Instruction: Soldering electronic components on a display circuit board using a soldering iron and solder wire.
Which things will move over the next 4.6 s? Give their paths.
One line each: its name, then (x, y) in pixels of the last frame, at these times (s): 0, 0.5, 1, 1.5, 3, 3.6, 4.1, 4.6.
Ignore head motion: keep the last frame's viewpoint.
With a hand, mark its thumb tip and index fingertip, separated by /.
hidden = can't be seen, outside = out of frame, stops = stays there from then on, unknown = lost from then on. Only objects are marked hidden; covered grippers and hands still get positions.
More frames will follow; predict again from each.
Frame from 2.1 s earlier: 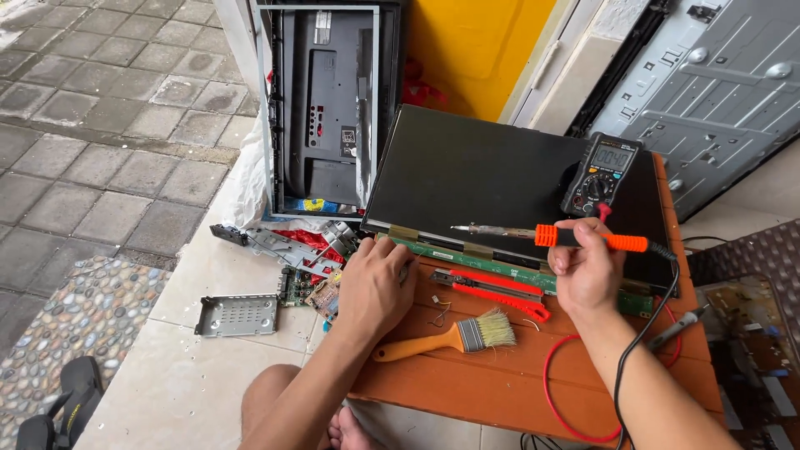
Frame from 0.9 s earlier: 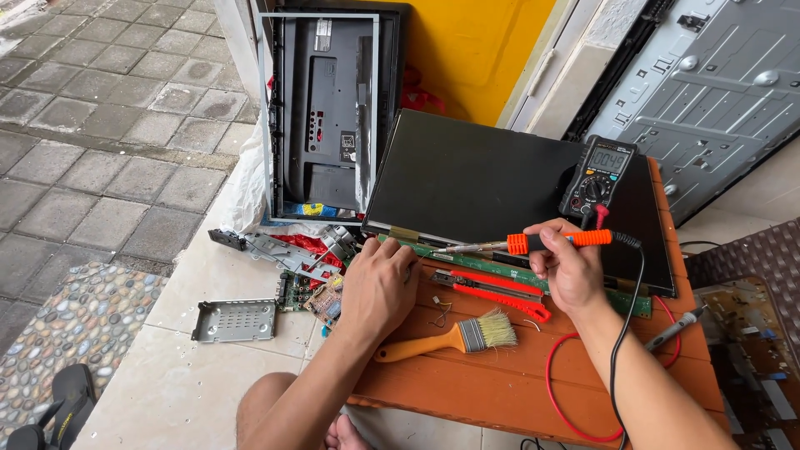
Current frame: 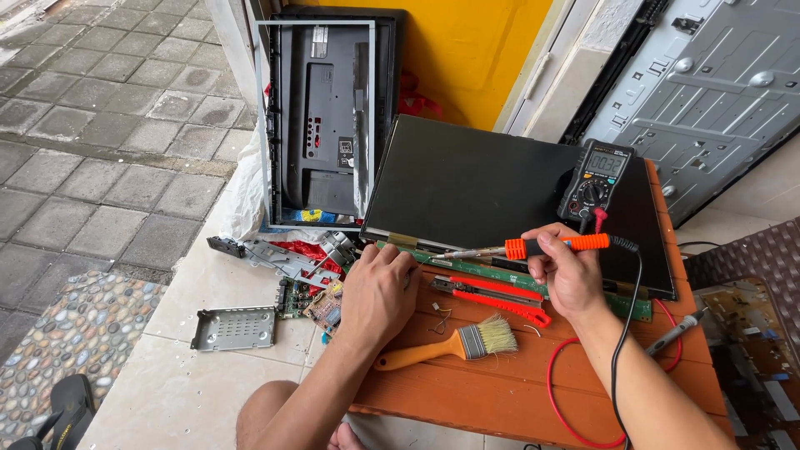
orange soldering iron: (526, 249) (527, 248) (527, 247) (524, 246) (528, 248) (536, 249) outside outside
green solder wire spool: hidden hidden hidden hidden hidden hidden (402, 285) (392, 308)
left hand: (418, 273)/(406, 274) (419, 271)/(407, 270) (416, 275)/(409, 273) (416, 271)/(408, 270) (419, 275)/(409, 274) (418, 272)/(409, 271) (417, 279)/(414, 274) (421, 344)/(413, 318)
right hand: (545, 236)/(527, 235) (543, 236)/(526, 235) (543, 236)/(526, 235) (544, 235)/(526, 235) (545, 236)/(528, 237) (555, 234)/(536, 234) outside outside

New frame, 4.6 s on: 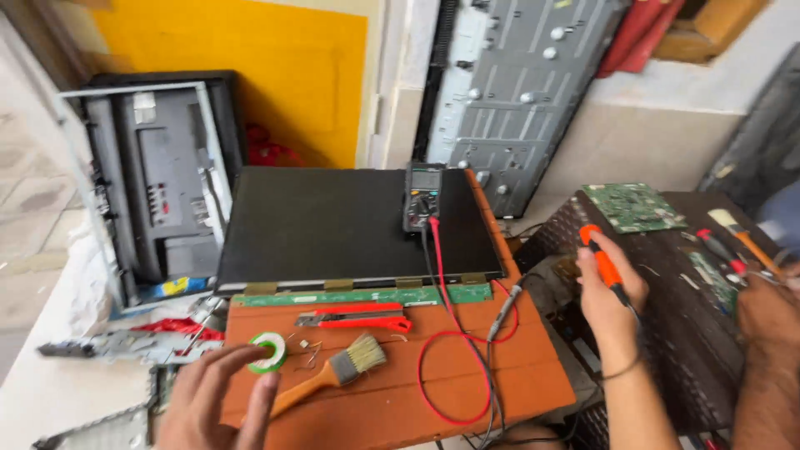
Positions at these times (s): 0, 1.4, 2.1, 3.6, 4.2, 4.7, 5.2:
orange soldering iron: (598, 254) outside outside outside outside outside outside
small coil of thin wire: (309, 354) (309, 354) (309, 354) (329, 417) hidden hidden hidden
left hand: (277, 378)/(263, 355) outside outside (336, 443)/(318, 395) outside outside outside
right hand: (581, 250)/(590, 230) outside (457, 362)/(448, 342) (345, 404)/(342, 401) (389, 401)/(380, 400) outside outside

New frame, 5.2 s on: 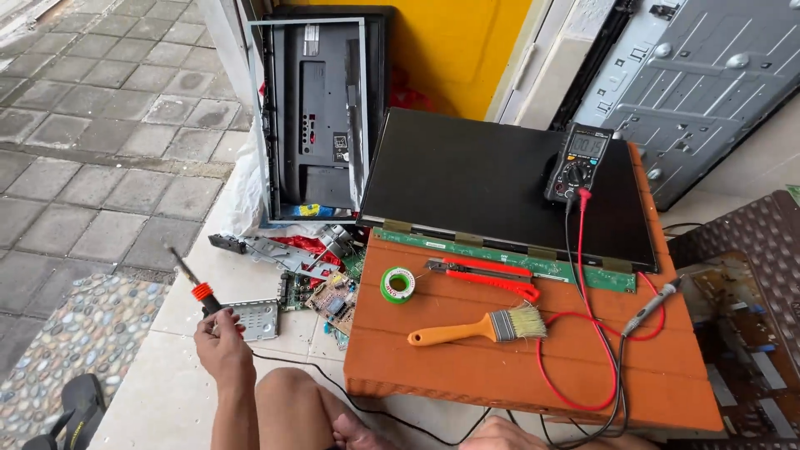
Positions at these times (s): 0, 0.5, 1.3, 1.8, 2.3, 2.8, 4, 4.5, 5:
orange soldering iron: (206, 299) (472, 331) (608, 249) (482, 237) (513, 211) (516, 212) (481, 245) (491, 228) (514, 217)
small coil of thin wire: hidden (435, 376) (398, 293) (440, 276) (382, 248) (384, 247) (434, 268) (411, 262) (384, 239)
left hand: (225, 316)/(228, 313) (460, 386)/(462, 392) (420, 286)/(421, 285) (446, 279)/(444, 275) (399, 240)/(395, 236) (396, 237)/(390, 239) (455, 276)/(449, 292) (431, 264)/(430, 274) (401, 241)/(394, 253)
right hand: outside (502, 383)/(492, 346) (620, 275)/(619, 245) (469, 265)/(471, 251) (513, 231)/(504, 215) (537, 206)/(522, 204) (471, 271)/(473, 255) (478, 253)/(483, 235) (531, 209)/(518, 207)

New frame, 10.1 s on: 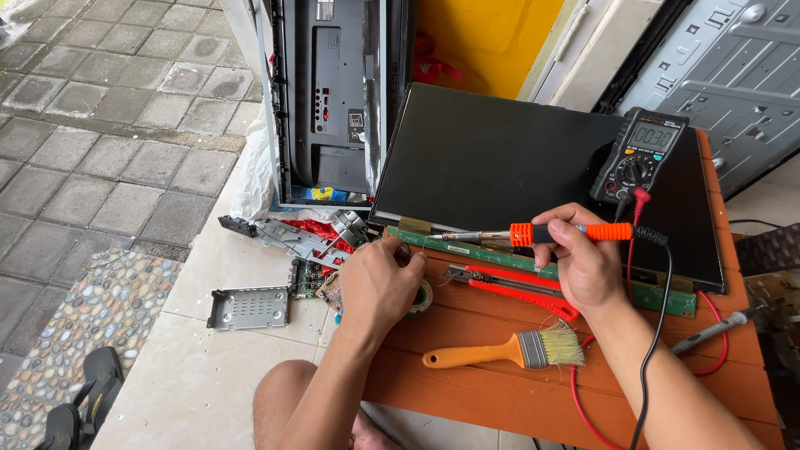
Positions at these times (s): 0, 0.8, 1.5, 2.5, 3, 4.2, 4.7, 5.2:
small coil of thin wire: (405, 254) (406, 256) (407, 255) (406, 255) (404, 253) (431, 263) (432, 263) hidden
left hand: (422, 259)/(408, 273) (420, 259)/(408, 273) (421, 258)/(409, 272) (421, 259)/(408, 274) (421, 253)/(413, 265) (433, 269)/(427, 260) (436, 273)/(427, 261) (416, 265)/(420, 261)
right hand: (555, 224)/(535, 224) (555, 225)/(535, 224) (555, 225)/(537, 225) (557, 223)/(537, 223) (557, 223)/(537, 223) (573, 218)/(552, 213) stops

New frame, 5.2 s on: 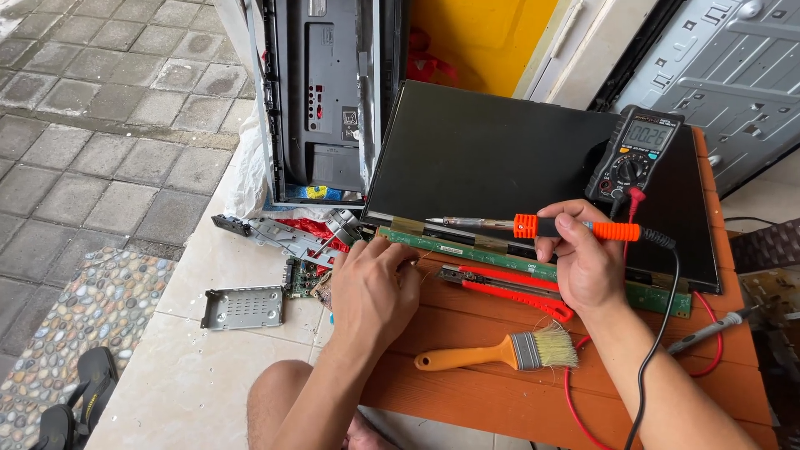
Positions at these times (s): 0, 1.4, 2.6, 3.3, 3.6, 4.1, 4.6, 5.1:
orange soldering iron: (538, 226) (536, 228) (526, 242) stops
left hand: (409, 266)/(413, 262) (409, 252)/(409, 249) stops
right hand: (563, 220)/(542, 217) (561, 219)/(541, 216) (547, 239)/(530, 232) stops

